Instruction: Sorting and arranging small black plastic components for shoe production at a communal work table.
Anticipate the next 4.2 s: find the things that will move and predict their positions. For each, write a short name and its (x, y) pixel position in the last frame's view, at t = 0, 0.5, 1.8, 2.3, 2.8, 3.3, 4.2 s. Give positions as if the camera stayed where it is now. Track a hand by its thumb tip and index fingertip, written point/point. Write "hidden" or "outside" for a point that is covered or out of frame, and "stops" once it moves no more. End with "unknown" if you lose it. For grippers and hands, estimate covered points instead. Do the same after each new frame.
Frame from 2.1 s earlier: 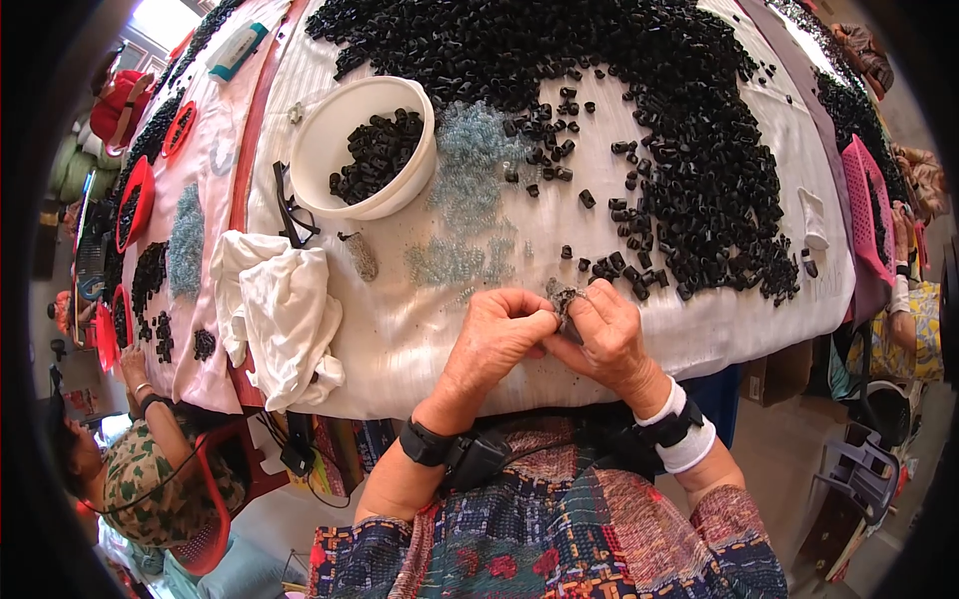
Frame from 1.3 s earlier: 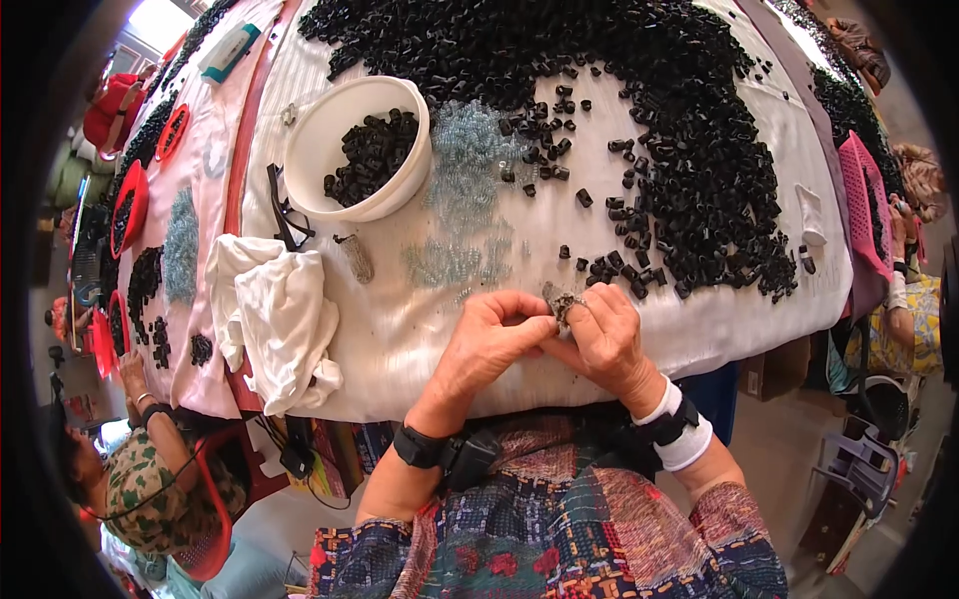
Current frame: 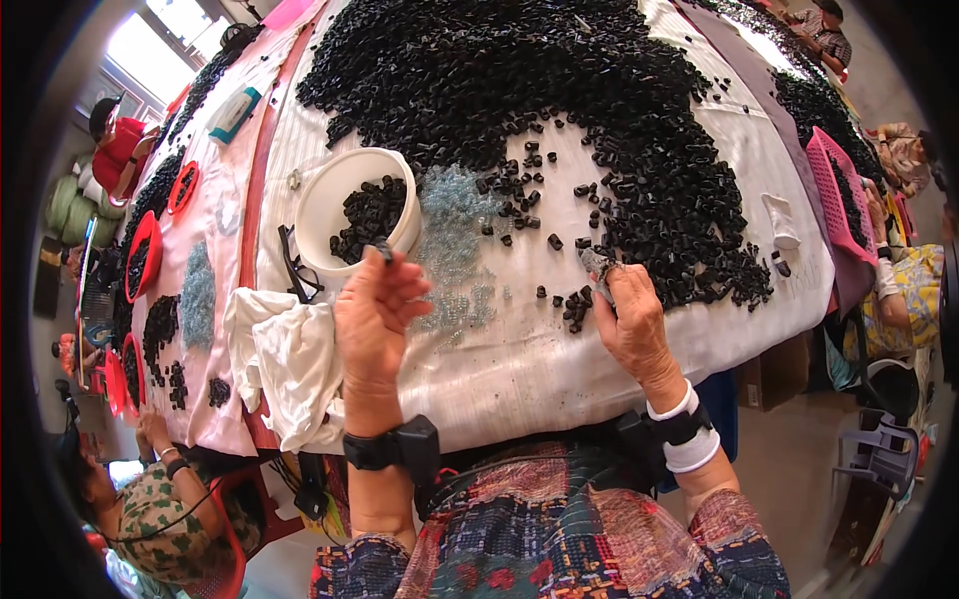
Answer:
grey cloth-wrapped hand tool: (596, 267) (585, 269) (492, 274) (527, 290) (521, 292) (523, 297) (551, 280)
small black plastic cord stopper: hidden hidden (490, 328) (519, 318) (515, 324) (512, 328) hidden
left hand: (365, 254)/(394, 257) (396, 268)/(417, 261) (481, 334)/(487, 326) (513, 325)/(518, 317) (508, 326)/(517, 331) (506, 325)/(514, 342) (518, 335)/(527, 319)
right hand: (599, 296)/(602, 274) (591, 300)/(591, 276) (512, 296)/(504, 278) (525, 316)/(526, 302) (524, 320)/(530, 313) (525, 324)/(520, 313) (542, 306)/(548, 290)

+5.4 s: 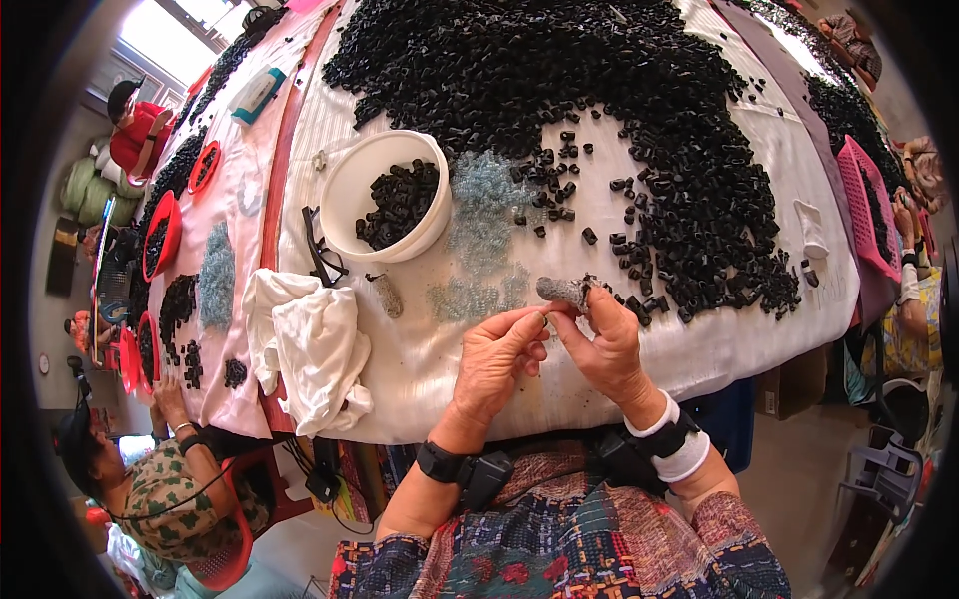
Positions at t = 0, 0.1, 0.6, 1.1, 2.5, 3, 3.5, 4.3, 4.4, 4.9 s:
grey cloth-wrapped hand tool: (562, 291) (562, 289) (566, 289) (558, 299) (627, 268) (590, 264) (577, 288) (581, 285) (582, 286) (579, 296)
left hand: (530, 316)/(541, 309) (532, 318)/(543, 309) (541, 333)/(544, 317) (543, 333)/(544, 316) (541, 335)/(542, 320) (541, 336)/(539, 322) (554, 334)/(556, 318) stops
right hand: (558, 315)/(560, 300) (560, 314)/(561, 299) (560, 313)/(562, 297) (560, 317)/(563, 308) (634, 292)/(633, 274) (608, 289)/(600, 271) (575, 317)/(571, 293) (577, 313)/(574, 290) (576, 311)/(575, 287) (570, 315)/(572, 300)

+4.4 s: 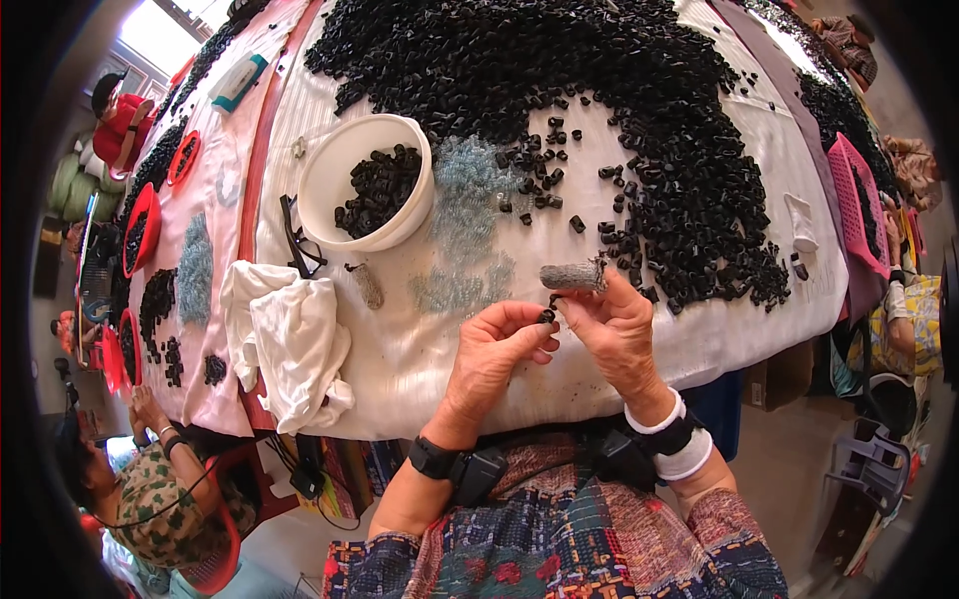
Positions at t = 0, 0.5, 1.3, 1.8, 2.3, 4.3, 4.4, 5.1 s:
grey cloth-wrapped hand tool: (571, 276) (568, 286) (563, 294) (553, 299) stops
right hand: (565, 302)/(564, 277) (558, 306)/(561, 290) (562, 308)/(566, 296) (561, 317)/(563, 305) (569, 320)/(570, 313) (547, 341)/(567, 324) stops

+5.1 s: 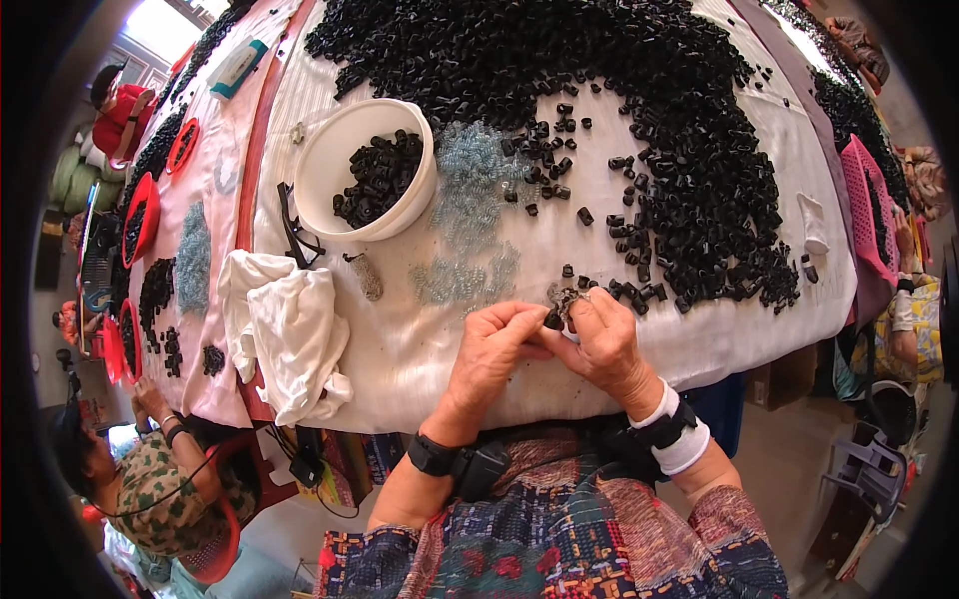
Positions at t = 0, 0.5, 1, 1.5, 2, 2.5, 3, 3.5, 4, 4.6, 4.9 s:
grey cloth-wrapped hand tool: (562, 298) (560, 288) (600, 189) (546, 268) (587, 246) (512, 246) (554, 248) (557, 264) (533, 296) (559, 290) (557, 288)
small black plastic cord stopper: (553, 319) (558, 311) (365, 185) hidden hidden hidden hidden hidden hidden hidden hidden
small black plastic cord stopper: hidden hidden hidden hidden (511, 314) (513, 318) (514, 317) (525, 307) (534, 316) (547, 312) (551, 314)
left hand: (538, 313)/(549, 317) (549, 321)/(556, 318) (346, 188)/(378, 191) (502, 274)/(516, 277) (506, 321)/(510, 306) (505, 328)/(507, 313) (513, 327)/(512, 315) (525, 319)/(521, 303) (536, 323)/(530, 308) (544, 323)/(543, 306) (545, 326)/(546, 308)
right hand: (552, 330)/(572, 321) (556, 327)/(574, 318) (594, 231)/(600, 201) (560, 299)/(560, 284) (590, 279)/(589, 262) (541, 269)/(527, 247) (570, 280)/(563, 261) (571, 299)/(572, 279) (555, 322)/(547, 300) (573, 315)/(571, 305) (570, 316)/(573, 306)

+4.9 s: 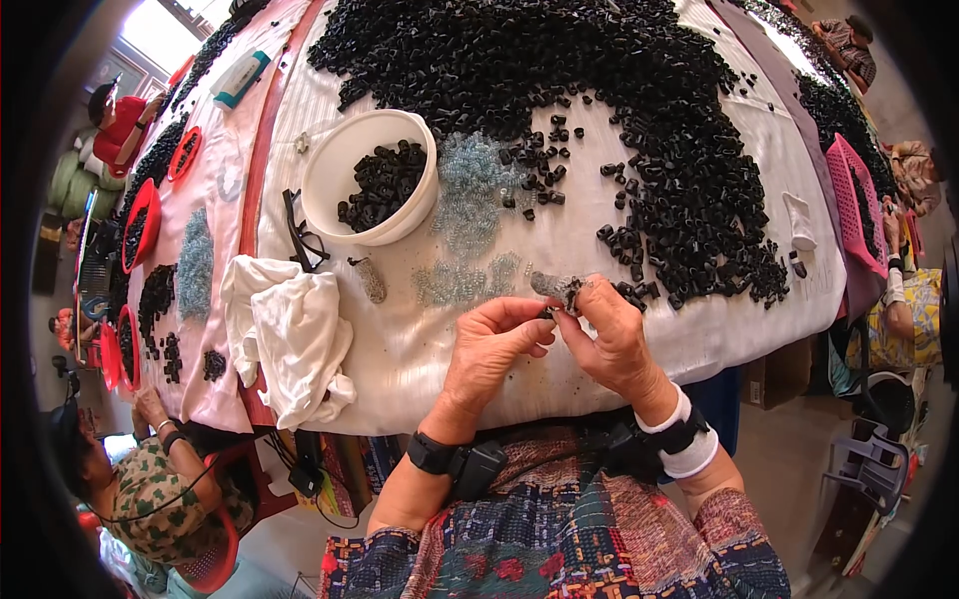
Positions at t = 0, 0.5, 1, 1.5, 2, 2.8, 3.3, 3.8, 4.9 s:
grey cloth-wrapped hand tool: (554, 286) (575, 282) (603, 257) (565, 275) (570, 276) (562, 285) (553, 291) (549, 292) (552, 300)
right hand: (567, 313)/(570, 302) (576, 318)/(572, 300) (610, 283)/(607, 264) (579, 295)/(574, 278) (565, 300)/(564, 280) (561, 302)/(565, 293) (570, 316)/(563, 302) (568, 321)/(559, 307) (551, 337)/(563, 318)

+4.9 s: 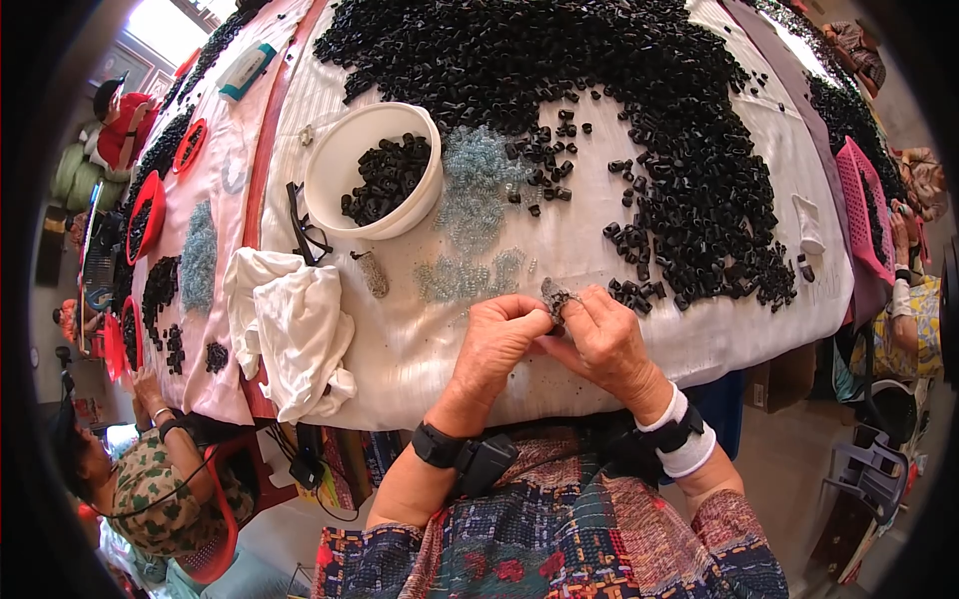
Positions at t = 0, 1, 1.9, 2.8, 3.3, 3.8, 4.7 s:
grey cloth-wrapped hand tool: (556, 298) (564, 301) (623, 250) (604, 232) (557, 263) (528, 243) (558, 276)
small black plastic cord stopper: (554, 323) (556, 322) (506, 262) hidden hidden hidden hidden
small black plastic cord stopper: hidden hidden hidden (600, 260) (548, 292) (486, 276) (544, 291)
left hand: (547, 315)/(551, 315) (548, 313)/(551, 312) (497, 274)/(502, 263) (463, 237)/(473, 232) (523, 284)/(535, 274) (475, 280)/(482, 265) (544, 302)/(540, 287)
right hand: (554, 336)/(567, 316) (556, 327)/(575, 319) (625, 288)/(626, 266) (604, 270)/(606, 248) (567, 297)/(561, 271) (544, 274)/(537, 258) (572, 296)/(565, 278)

